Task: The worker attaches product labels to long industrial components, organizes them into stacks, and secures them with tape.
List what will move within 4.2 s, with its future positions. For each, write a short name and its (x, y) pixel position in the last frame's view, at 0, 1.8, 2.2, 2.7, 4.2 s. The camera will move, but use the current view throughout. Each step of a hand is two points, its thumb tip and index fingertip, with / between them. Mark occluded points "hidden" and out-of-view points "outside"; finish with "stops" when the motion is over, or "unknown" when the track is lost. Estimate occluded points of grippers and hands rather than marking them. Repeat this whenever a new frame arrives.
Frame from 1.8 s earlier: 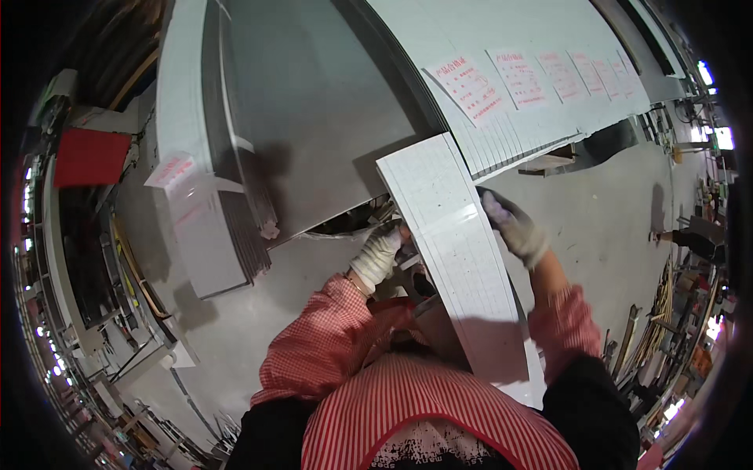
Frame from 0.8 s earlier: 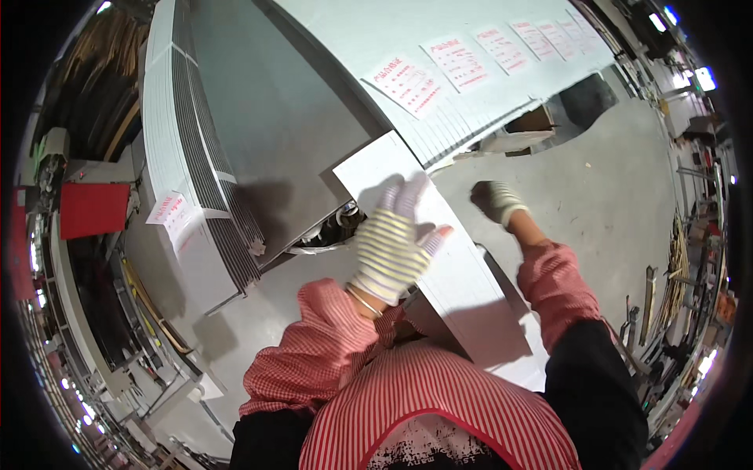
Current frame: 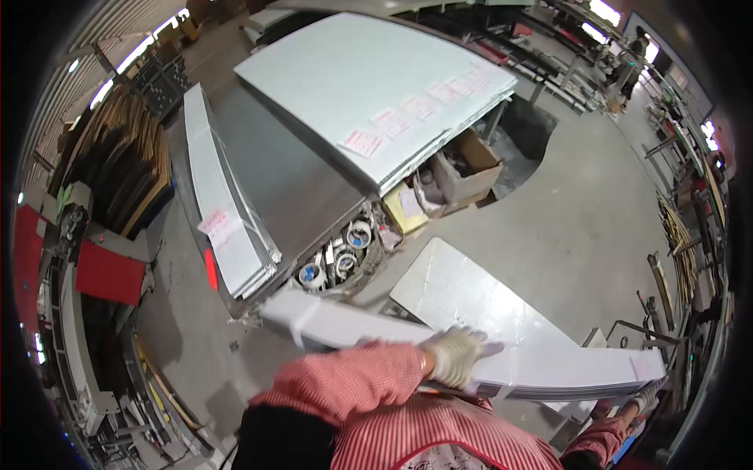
bundle of long white strips: (482, 362) (564, 277) (261, 147) stops
bundle of long white strips: (300, 108) (300, 108) (300, 108) (311, 103) (343, 126)
left hand: (474, 389)/(505, 343) (395, 294)/(431, 265) (328, 203)/(318, 192) (371, 152)/(330, 165) (413, 217)/(411, 220)
right hand: (678, 389)/(676, 378) (613, 326)/(639, 297) (444, 248)/(450, 232) (447, 223)/(453, 217) (463, 180)/(457, 192)

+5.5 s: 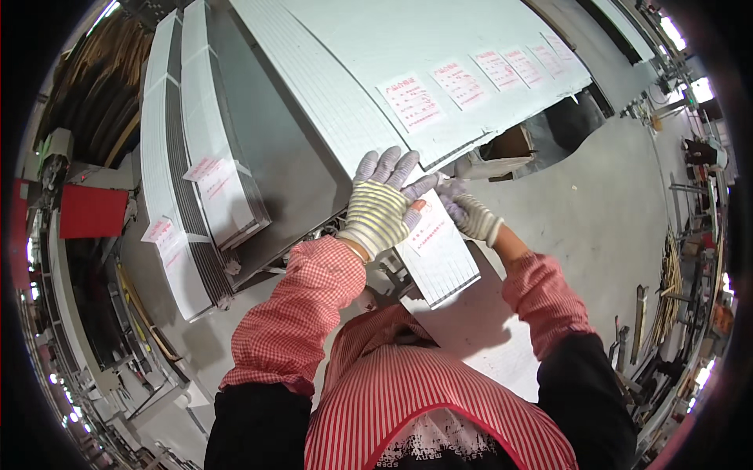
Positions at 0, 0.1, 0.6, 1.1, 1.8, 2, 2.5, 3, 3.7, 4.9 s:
bundle of long white strips: (329, 100) (333, 95) (344, 130) stops
white tape roll with blue core label: hidden hidden hidden hidden hidden (283, 262) (307, 256) (341, 294) (358, 360) (385, 350)
narrow white tape roll: hidden hidden hidden hidden hidden hidden (299, 260) (280, 269) hidden hidden
left hand: (417, 207)/(429, 179) (414, 207)/(428, 181) (408, 203)/(421, 174) (362, 330)/(355, 315) (283, 257)/(275, 254) (299, 256)/(290, 252) (305, 271)/(307, 269) (289, 280)/(290, 279) (336, 369)/(342, 357) (361, 359)/(367, 349)
right hand: (445, 196)/(440, 192) (445, 203)/(448, 211) (536, 370)/(533, 367) (524, 156)/(523, 149) (539, 294)/(526, 281) (422, 371)/(407, 351) (336, 313)/(343, 297) (364, 274)/(356, 293) (376, 323)/(366, 337) (394, 327)/(386, 326)

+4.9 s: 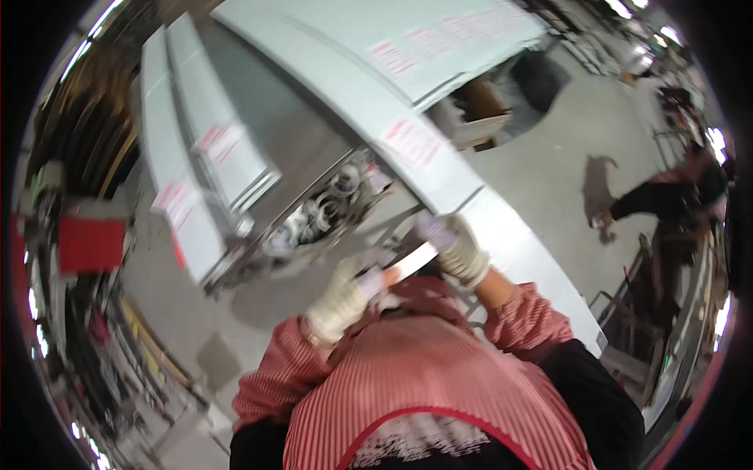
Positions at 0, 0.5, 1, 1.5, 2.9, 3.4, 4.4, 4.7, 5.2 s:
white tape roll with blue core label: (411, 261) (400, 261) (407, 221) (433, 195) (425, 210) (439, 227) (433, 133) (365, 162) (441, 148)
left hand: (388, 272)/(392, 267) (377, 250)/(366, 230) (375, 219)/(376, 215) (368, 212)/(382, 186) (381, 216)/(388, 197) (403, 244)/(399, 228) (387, 186)/(389, 192) (367, 158)/(374, 162) (427, 158)/(396, 120)
right hand: (415, 227)/(406, 243) (408, 279)/(408, 263) (406, 261)/(410, 249) (420, 236)/(429, 223) (404, 250)/(411, 234) (436, 269)/(434, 252) (422, 128)/(419, 134) (404, 184)/(411, 122) (445, 152)/(446, 150)

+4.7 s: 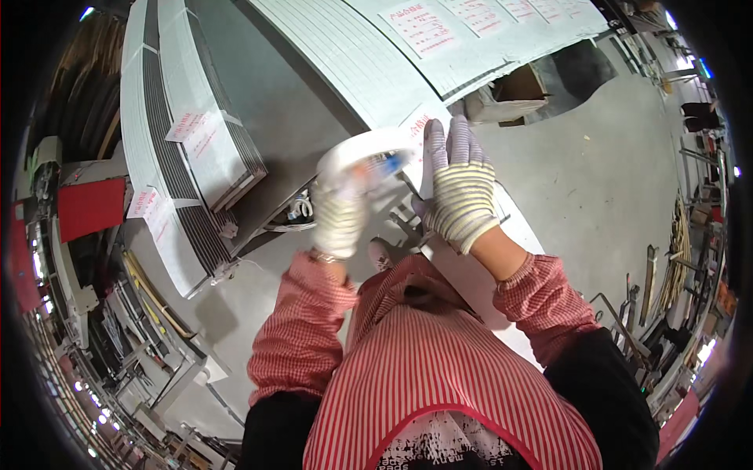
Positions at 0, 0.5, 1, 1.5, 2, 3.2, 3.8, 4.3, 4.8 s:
bundle of long white strips: (371, 76) (371, 76) (427, 157) (421, 158) (421, 158) (444, 204) (488, 245) stops
white tape roll with blue core label: (367, 161) (465, 144) (469, 130) (474, 113) (357, 184) hidden (449, 118) (338, 180) hidden
left hand: (370, 158)/(380, 160) (448, 170)/(414, 115) (437, 191)/(392, 162) (372, 191)/(367, 192) (348, 180)/(351, 180) (420, 189)/(388, 173) (360, 188)/(355, 192) (357, 187)/(357, 171) (432, 152)/(410, 110)
right hand: (413, 196)/(434, 120) (469, 151)/(471, 147) (469, 191)/(479, 160) (474, 149)/(456, 132) (414, 197)/(424, 119) (439, 172)/(454, 153) (452, 145)/(445, 135) (408, 186)/(422, 115) (442, 135)/(444, 118)

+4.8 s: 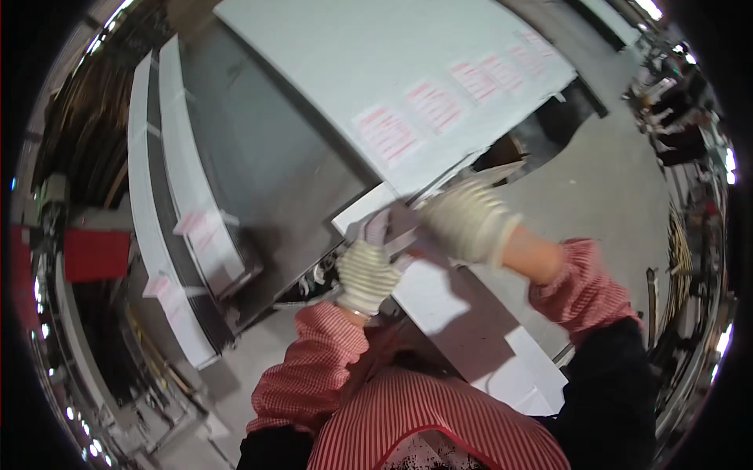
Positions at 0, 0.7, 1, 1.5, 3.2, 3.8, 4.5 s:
bundle of long white strips: (465, 317) (513, 367) (484, 423) (368, 413) (541, 387) (219, 114) (219, 114)
bundle of long white strips: (312, 70) (312, 70) (312, 70) (312, 70) (312, 70) (312, 70) (340, 59)
left hand: (413, 251)/(394, 216) (492, 404)/(526, 370) (447, 440)/(488, 403) (353, 388)/(379, 394) (400, 409)/(438, 360) (368, 208)/(340, 183) (400, 139)/(342, 139)
right hand: (418, 240)/(422, 222) (593, 447)/(598, 447) (627, 441)/(633, 435) (381, 436)/(376, 421) outside/(612, 457) (468, 263)/(470, 245) (447, 177)/(439, 181)

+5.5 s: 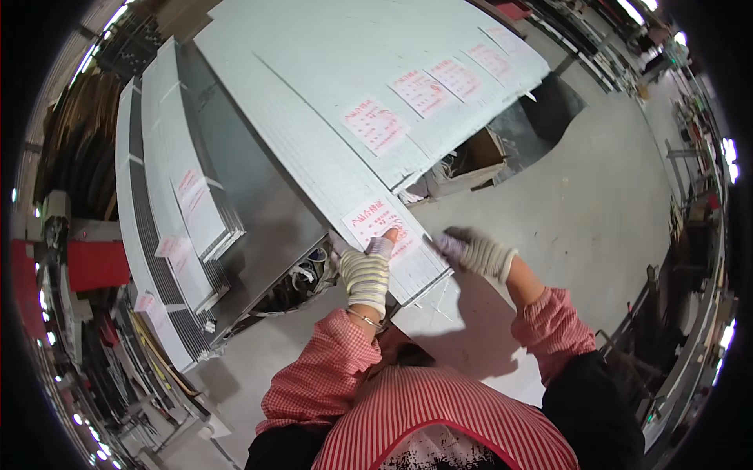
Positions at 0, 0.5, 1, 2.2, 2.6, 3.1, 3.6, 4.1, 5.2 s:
bundle of long white strips: (306, 147) (307, 139) (310, 137) (316, 159) (316, 159) (316, 159) (316, 159) (382, 246) (364, 205)
white tape roll with blue core label: hidden hidden hidden (457, 235) (443, 223) (339, 269) (439, 221) hidden (327, 261)
left hand: (392, 235)/(344, 222) (390, 233)/(347, 219) (389, 231)/(349, 220) (384, 272)/(341, 247) (369, 271)/(371, 270) (354, 263)/(367, 261) (422, 254)/(393, 218) (424, 320)/(388, 276) (340, 257)/(353, 253)
right hand: (433, 238)/(437, 238) (400, 219)/(400, 223) (393, 215)/(386, 216) (454, 262)/(427, 229) (439, 237)/(435, 224) (397, 281)/(404, 211) (433, 237)/(430, 219) (448, 289)/(446, 247) (391, 277)/(394, 208)

